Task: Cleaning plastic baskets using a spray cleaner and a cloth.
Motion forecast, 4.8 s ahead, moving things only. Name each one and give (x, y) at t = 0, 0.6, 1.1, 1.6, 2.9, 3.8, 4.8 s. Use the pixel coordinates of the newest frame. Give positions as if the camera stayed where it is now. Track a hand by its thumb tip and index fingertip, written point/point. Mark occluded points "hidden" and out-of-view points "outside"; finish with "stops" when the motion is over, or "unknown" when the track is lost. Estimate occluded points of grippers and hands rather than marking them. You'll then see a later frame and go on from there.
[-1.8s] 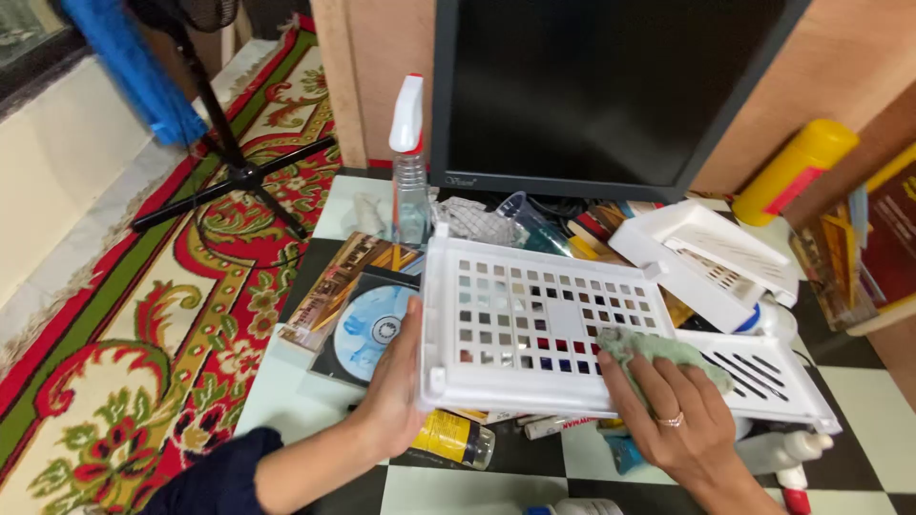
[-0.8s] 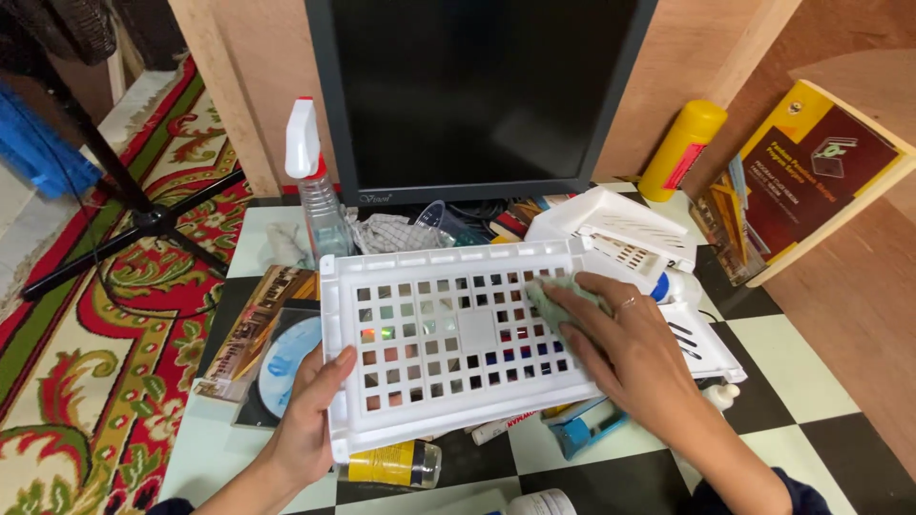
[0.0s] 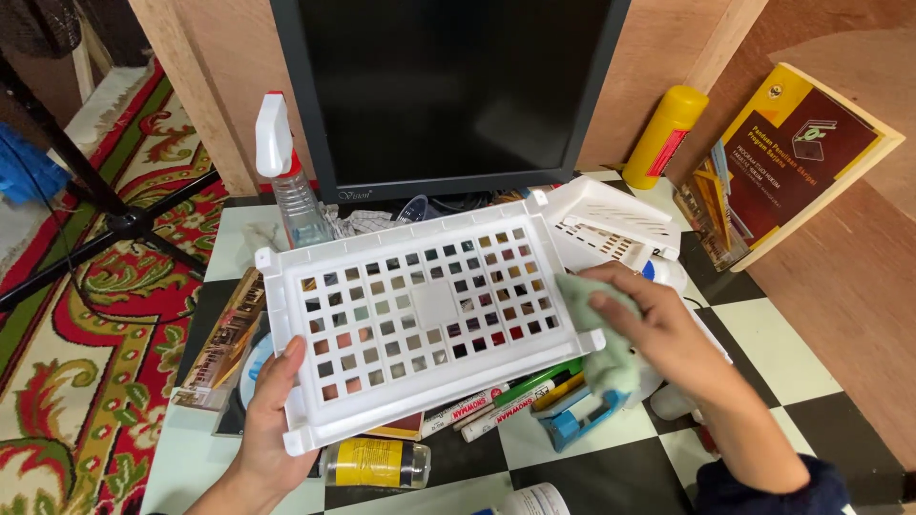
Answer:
white plastic basket with square holes: (429, 312) (420, 305) (421, 298) (433, 290) (423, 295) (431, 296) (442, 307)
light green cloth: (601, 332) (583, 337) (543, 313) (478, 361) hidden hidden (371, 464)
left hand: (291, 344)/(333, 324) (300, 351)/(333, 326) (305, 344)/(341, 320) (325, 335)/(352, 312) (312, 340)/(347, 316) (309, 339)/(345, 314) (316, 338)/(362, 319)
right hand: (594, 302)/(571, 289) (584, 302)/(562, 289) (573, 349)/(551, 308) (515, 366)/(485, 338) (545, 356)/(532, 326) (483, 412)/(448, 374) (385, 423)/(349, 398)

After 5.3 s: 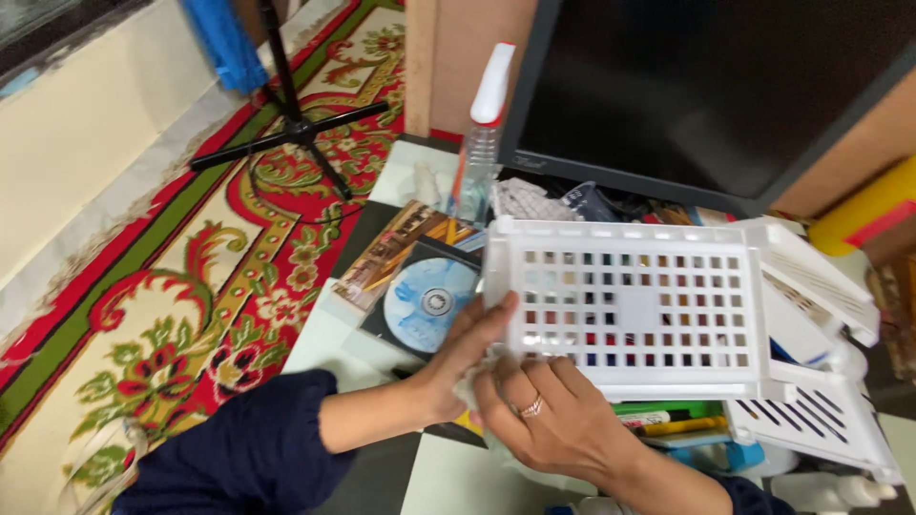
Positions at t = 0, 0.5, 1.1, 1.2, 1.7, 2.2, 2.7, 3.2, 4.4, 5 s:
white plastic basket with square holes: (634, 309) (644, 321) (658, 314) (669, 306) (609, 341) (603, 336) (590, 316) (592, 322) (629, 345) (624, 340)
light green cloth: (479, 389) (647, 374) (705, 321) (727, 306) (651, 270) (665, 311) (717, 389) (745, 397) (669, 313) (582, 319)
left hand: (507, 299)/(528, 295) (512, 303)/(549, 320) (479, 286)/(470, 282) (483, 294)/(469, 250) (498, 304)/(506, 281) (491, 294)/(503, 285) (482, 282)/(493, 279) (488, 293)/(492, 284) (491, 305)/(510, 288) (483, 299)/(487, 281)
right hand: (484, 408)/(484, 370) (670, 366)/(670, 337) (755, 333)/(713, 257) (748, 314)/(718, 252) (610, 282)/(665, 237) (633, 354)/(598, 300) (588, 395)/(617, 385) (621, 422)/(668, 396) (688, 340)/(676, 294) (514, 368)/(500, 336)

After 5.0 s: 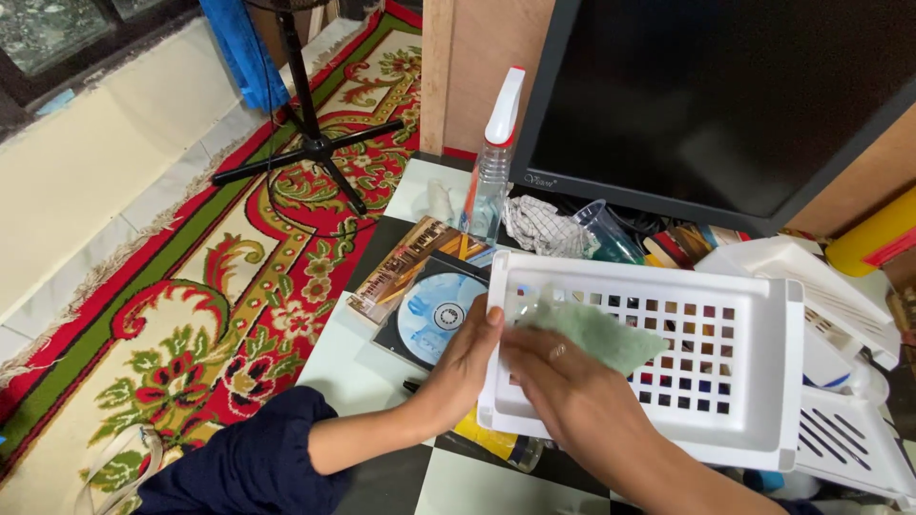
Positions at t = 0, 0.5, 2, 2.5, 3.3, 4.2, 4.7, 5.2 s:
white plastic basket with square holes: (637, 358) (640, 351) (618, 317) (621, 328) (608, 336) (616, 376) (629, 405) (615, 362)
light green cloth: (594, 336) (688, 371) (577, 370) (560, 392) (686, 370) (696, 321) (621, 309) (598, 345)
left hand: (495, 313)/(499, 295) (504, 319)/(522, 297) (490, 302)/(528, 313) (490, 303)/(522, 313) (470, 280)/(505, 285) (483, 305)/(505, 285) (502, 321)/(528, 311) (480, 301)/(507, 304)
right hand: (525, 383)/(511, 351) (635, 437)/(616, 406) (642, 487)/(610, 457) (564, 452)/(562, 395) (726, 368)/(705, 350) (754, 378)/(721, 306) (606, 390)/(587, 336) (633, 451)/(612, 394)

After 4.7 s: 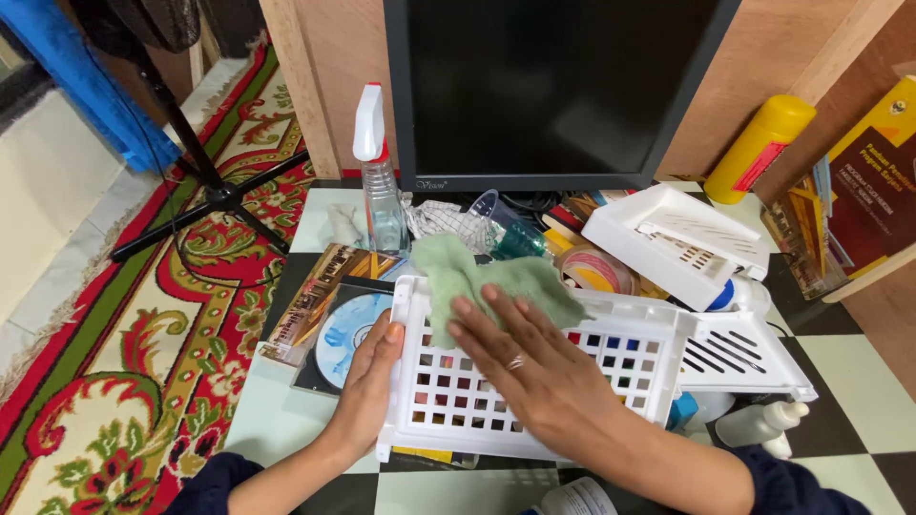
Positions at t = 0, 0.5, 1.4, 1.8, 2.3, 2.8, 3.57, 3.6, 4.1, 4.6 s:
white plastic basket with square holes: (532, 372) (518, 335) (507, 332) (523, 336) (521, 329) (502, 325) (510, 347) (511, 347) (495, 314) (486, 290)
light green cloth: (490, 286) (486, 325) (511, 346) (488, 335) (419, 369) (583, 334) (638, 286) (639, 286) (649, 298) (609, 368)
left hand: (395, 327)/(426, 309) (376, 313)/(410, 307) (383, 310)/(423, 315) (391, 319)/(423, 317) (380, 314)/(422, 316) (379, 307)/(419, 306) (381, 312)/(417, 319) (381, 314)/(418, 320) (367, 306)/(405, 303) (363, 303)/(399, 291)
right hand: (498, 365)/(460, 320) (540, 414)/(501, 367) (579, 446)/(548, 388) (494, 375)/(499, 298) (447, 419)/(406, 379) (618, 375)/(592, 329) (644, 293)/(636, 313) (644, 294)/(641, 320) (656, 315)/(636, 311) (615, 351)/(625, 307)

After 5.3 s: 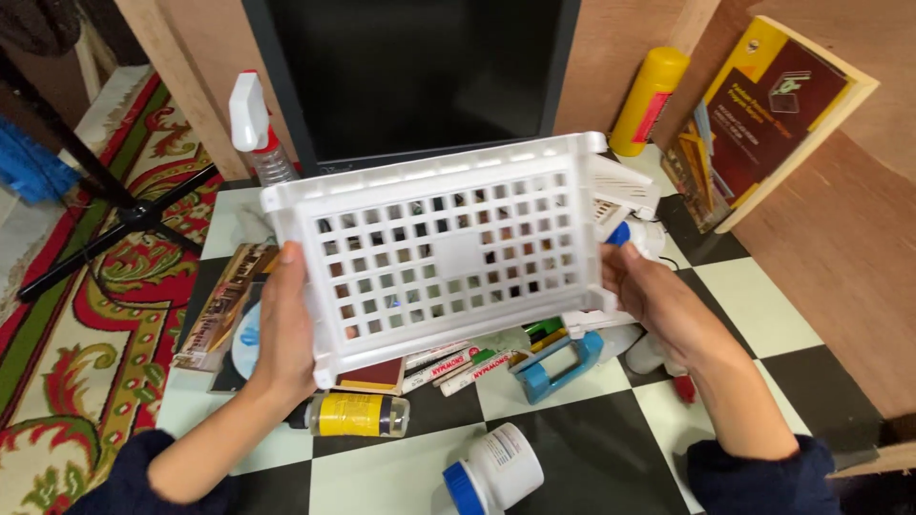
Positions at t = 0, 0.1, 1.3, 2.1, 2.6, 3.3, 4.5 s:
white plastic basket with square holes: (451, 255) (484, 257) (618, 299) (656, 214) (799, 245) outside (815, 310)
left hand: (290, 249)/(340, 240) (319, 238)/(359, 230) (449, 292)/(464, 305) (615, 377)/(635, 353) (646, 246)/(707, 210) (762, 267)/(776, 273) (693, 292)/(708, 297)
right hand: (621, 245)/(576, 256) (633, 258)/(595, 263) (741, 266)/(761, 221) (672, 281)/(664, 247) (832, 275)/(799, 243) outside (836, 297)/(842, 303)

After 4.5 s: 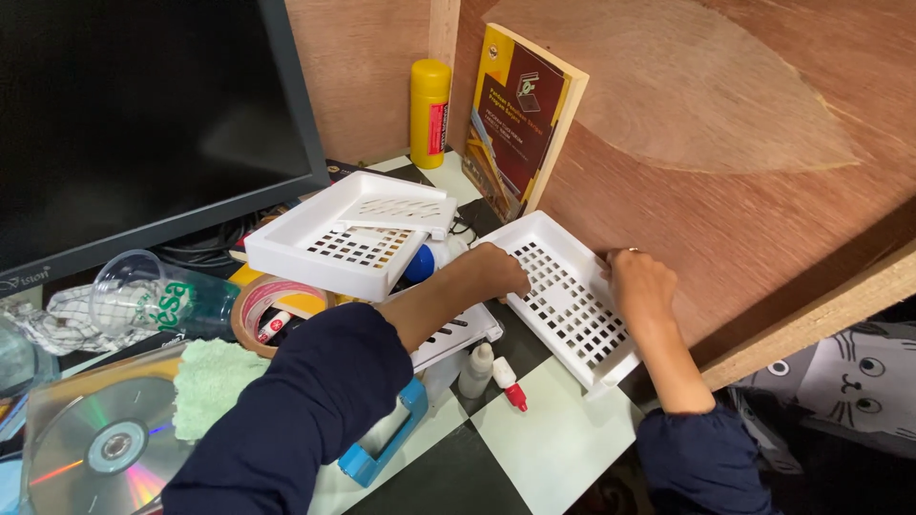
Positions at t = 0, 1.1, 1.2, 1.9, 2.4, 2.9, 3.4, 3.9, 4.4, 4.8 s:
white plastic basket with square holes: (565, 298) (525, 295) (510, 328) stops
white plastic panel with diagonal slots: (451, 332) (451, 332) (451, 332) (417, 326) (454, 294) (395, 327) (187, 460) (89, 437) (70, 432) (29, 453)
left hand: (501, 294)/(514, 294) (496, 255)/(480, 230) (507, 249)/(490, 226) (341, 383)/(341, 328) (306, 422)/(318, 369) (151, 466)/(190, 381) (71, 512)/(137, 477) outside/(37, 485) outside/(32, 483) outside
right hand: (606, 265)/(613, 268) (595, 309)/(590, 297) (593, 306)/(587, 293) (449, 298)/(458, 275) (495, 263)/(501, 260) (451, 286)/(455, 265) (162, 385)/(173, 363) (239, 414)/(260, 384) (281, 380)/(288, 360) (130, 399)/(118, 376)

